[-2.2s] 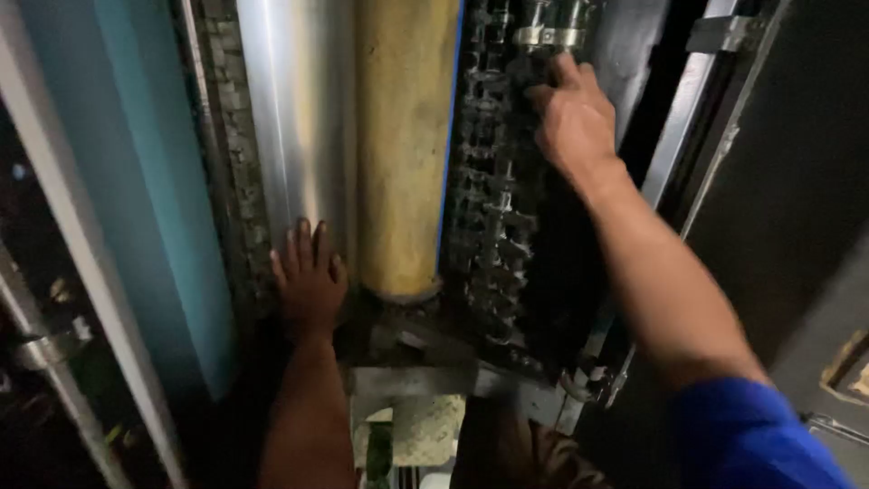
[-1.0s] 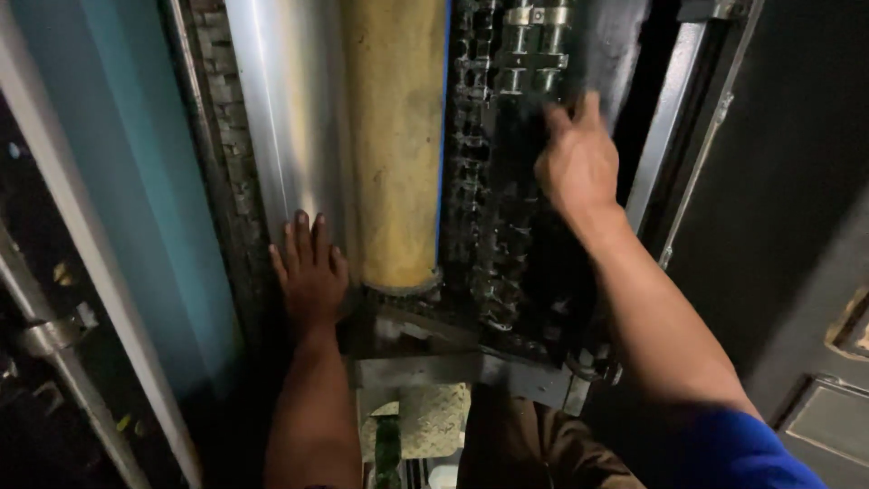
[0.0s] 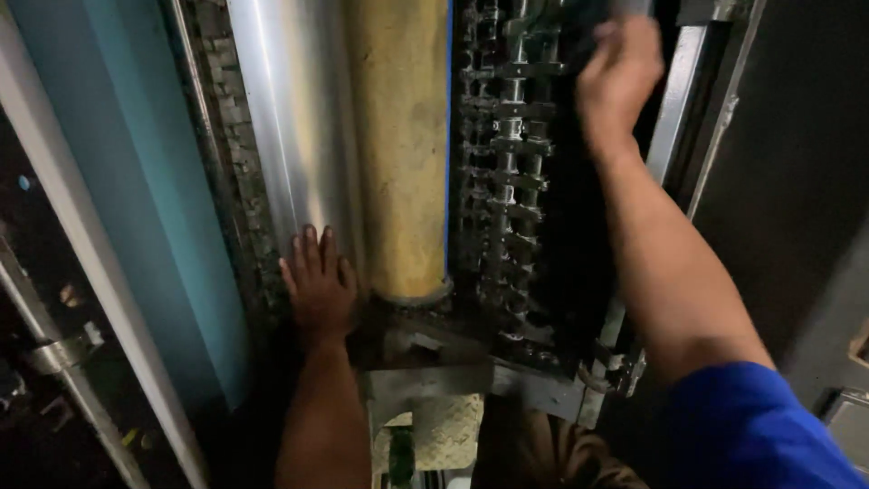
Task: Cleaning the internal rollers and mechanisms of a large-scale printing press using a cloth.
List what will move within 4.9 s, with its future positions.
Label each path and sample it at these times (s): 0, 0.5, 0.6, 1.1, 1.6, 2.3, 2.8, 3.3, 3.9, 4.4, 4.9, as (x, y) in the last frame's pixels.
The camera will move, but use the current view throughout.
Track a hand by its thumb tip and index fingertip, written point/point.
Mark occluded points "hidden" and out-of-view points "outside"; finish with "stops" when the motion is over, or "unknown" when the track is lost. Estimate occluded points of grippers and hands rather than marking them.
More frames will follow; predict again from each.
dark cleaning cloth: (584, 41) (566, 42) (559, 22) (572, 12) (586, 2) (530, 28) (544, 73) (554, 70) (521, 19) (562, 3) (536, 97)
left hand: (342, 260)/(327, 229) (339, 263)/(322, 233) (343, 265)/(327, 237) (341, 265)/(327, 241) (346, 265)/(331, 237) (359, 269)/(340, 245) (359, 272)/(339, 246) (353, 269)/(336, 243) (359, 269)/(340, 241) (362, 265)/(345, 235) (356, 259)/(341, 231)
right hand: (612, 35)/(609, 27) (576, 30)/(567, 33) outside (535, 14)/(547, 3) (569, 1)/outside (525, 41)/(522, 50) (546, 90)/(553, 85) (557, 102)/(559, 77) (494, 56)/outside (560, 34)/(548, 12) (561, 118)/(539, 101)

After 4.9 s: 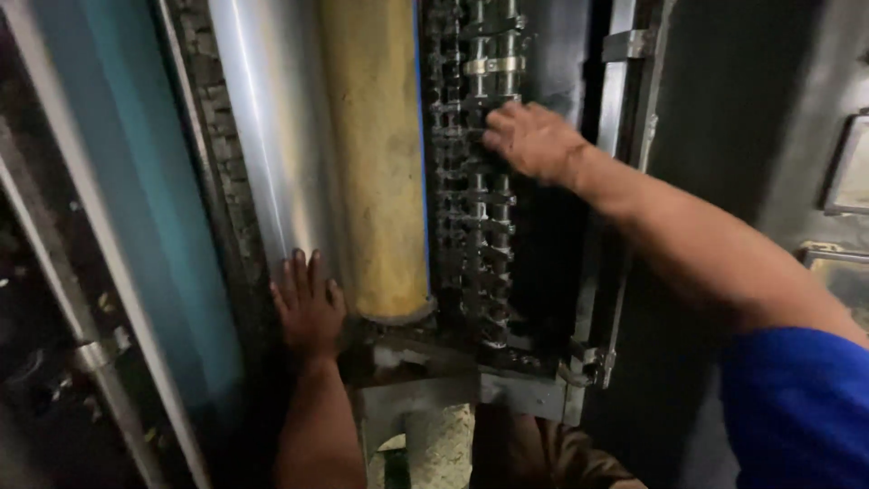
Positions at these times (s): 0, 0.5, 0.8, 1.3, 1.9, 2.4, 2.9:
dark cleaning cloth: (494, 139) (509, 146) (518, 165) (552, 196) (536, 222) (494, 259) (601, 17)
right hand: (516, 157)/(497, 142) (486, 180)/(485, 172) (487, 186)/(483, 174) (504, 221)/(496, 198) (500, 253)/(496, 242) (493, 289)/(507, 301) (628, 18)/(611, 3)

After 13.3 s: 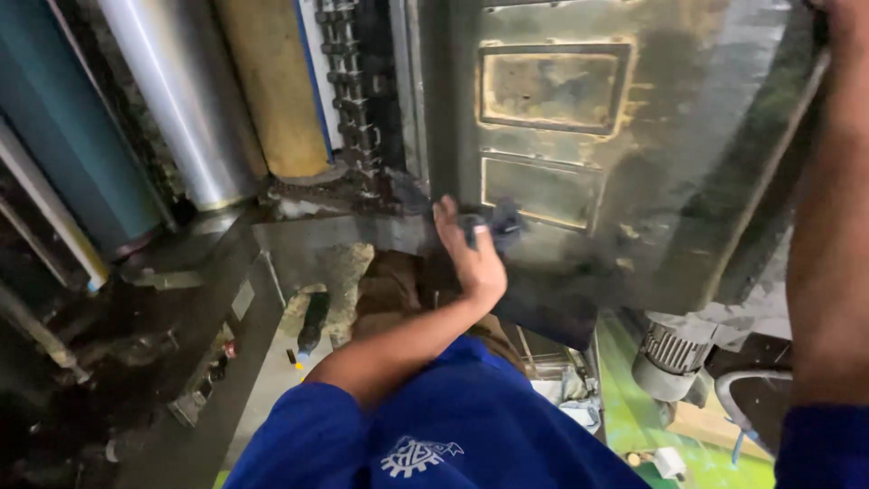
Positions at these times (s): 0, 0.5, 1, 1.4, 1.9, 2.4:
dark cleaning cloth: (489, 225) (579, 121) outside outside hidden hidden
left hand: (481, 225)/(446, 202) (635, 129)/(570, 65) outside outside unknown

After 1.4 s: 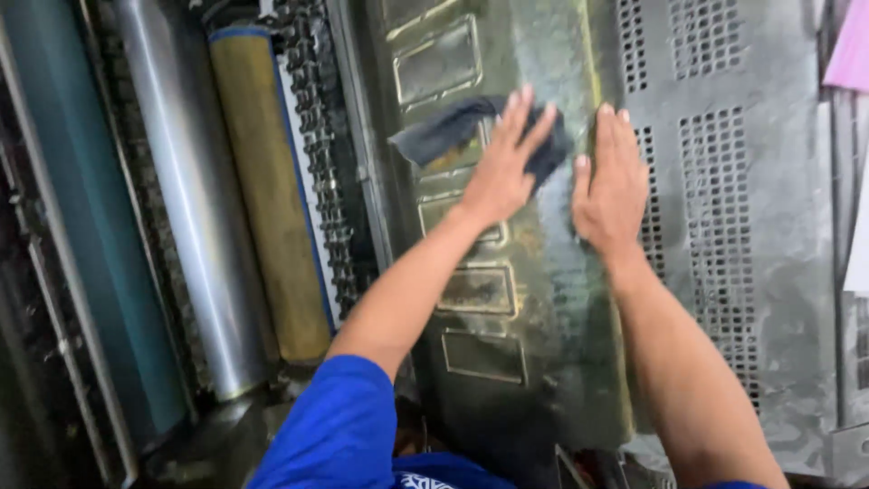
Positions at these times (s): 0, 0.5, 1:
right hand: (578, 165)/(599, 116) (575, 146)/(592, 100) (580, 149)/(599, 102)

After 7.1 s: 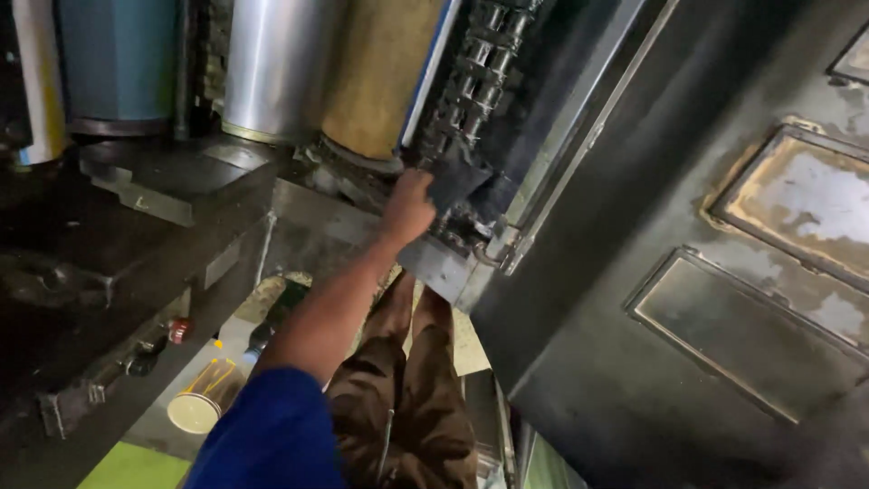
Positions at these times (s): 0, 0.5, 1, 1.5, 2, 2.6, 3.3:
dark cleaning cloth: (456, 181) (461, 201) (472, 137) (445, 42) outside outside outside
left hand: (427, 195)/(426, 174) (430, 219)/(430, 211) (464, 145)/(462, 126) (429, 73)/(439, 57) (506, 85)/(440, 59) (497, 63)/(453, 19) (476, 109)/(439, 67)

